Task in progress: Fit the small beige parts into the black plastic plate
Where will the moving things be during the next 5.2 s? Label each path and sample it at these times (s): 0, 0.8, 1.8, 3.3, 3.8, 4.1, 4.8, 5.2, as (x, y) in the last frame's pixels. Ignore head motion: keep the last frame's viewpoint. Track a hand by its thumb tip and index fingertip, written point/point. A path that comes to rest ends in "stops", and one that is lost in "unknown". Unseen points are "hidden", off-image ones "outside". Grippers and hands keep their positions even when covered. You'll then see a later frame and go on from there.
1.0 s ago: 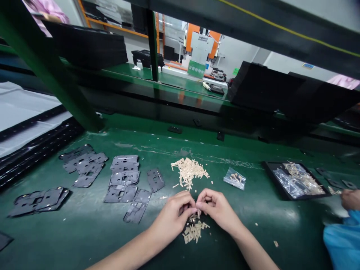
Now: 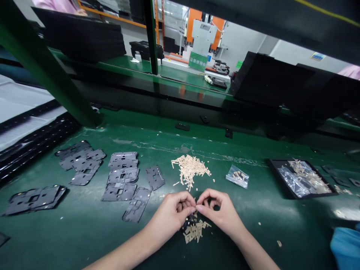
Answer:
black plastic plate: (182, 127) (182, 127) (182, 127) (182, 127) (182, 127) (182, 127) (182, 127) (229, 127)
small beige-backed black strip: (196, 208) (200, 203) (196, 203) hidden hidden (196, 207) (214, 195) (214, 192)
left hand: (196, 208)/(196, 211) (196, 210)/(200, 209) (194, 208)/(201, 214) (192, 192)/(192, 200) (188, 188)/(188, 195) (197, 204)/(193, 213) (217, 143)/(217, 142) (221, 129)/(219, 126)
right hand: (196, 206)/(198, 207) (202, 199)/(204, 204) (201, 205)/(197, 209) (212, 194)/(205, 188) (199, 210)/(197, 215) (203, 207)/(198, 207) (216, 197)/(217, 201) (218, 195)/(220, 197)

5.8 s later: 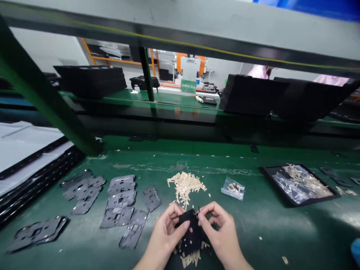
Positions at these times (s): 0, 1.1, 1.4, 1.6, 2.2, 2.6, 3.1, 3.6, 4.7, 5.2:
black plastic plate: (190, 229) (189, 233) (188, 233) (188, 233) (188, 232) (187, 231) (186, 231) (185, 228) (186, 232) (190, 219)
small beige-backed black strip: (198, 211) (197, 219) (197, 218) (197, 218) (196, 217) (196, 217) (196, 216) (194, 213) (196, 220) hidden
left hand: (193, 220)/(183, 223) (190, 224)/(183, 229) (189, 224)/(182, 229) (189, 223)/(182, 229) (188, 225)/(182, 228) (189, 224)/(182, 228) (189, 225)/(182, 229) (188, 220)/(182, 220) (191, 225)/(183, 222) (197, 235)/(195, 208)
right hand: (201, 213)/(201, 218) (199, 222)/(199, 228) (199, 222)/(199, 226) (200, 223)/(199, 227) (198, 220)/(198, 225) (197, 219)/(198, 225) (197, 219)/(198, 225) (197, 213)/(198, 217) (195, 224)/(198, 222) (195, 228)/(200, 224)

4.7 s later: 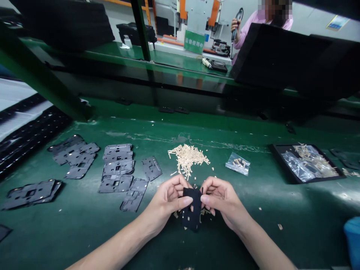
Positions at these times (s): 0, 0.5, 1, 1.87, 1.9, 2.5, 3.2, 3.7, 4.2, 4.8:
black plastic plate: (192, 208) (195, 196) (187, 193) (179, 204) (178, 204) (203, 121) (218, 112) stops
small beige-backed black strip: hidden hidden hidden hidden hidden hidden hidden (200, 185) (197, 195) (193, 192)
left hand: (195, 199)/(187, 195) (201, 207)/(199, 182) (190, 199)/(198, 180) (188, 201)/(200, 185) (189, 202)/(200, 186) (183, 181)/(179, 156) (187, 190)/(193, 178) (196, 200)/(192, 203) (195, 189)/(194, 198) (190, 195)/(198, 199)
right hand: (201, 198)/(203, 196) (199, 201)/(205, 198) (196, 204)/(201, 200) (200, 182)/(198, 186) (200, 182)/(197, 182) (216, 126)/(215, 133) (196, 192)/(197, 195) (199, 185)/(200, 188) (200, 192)/(192, 193) (200, 195)/(193, 195)

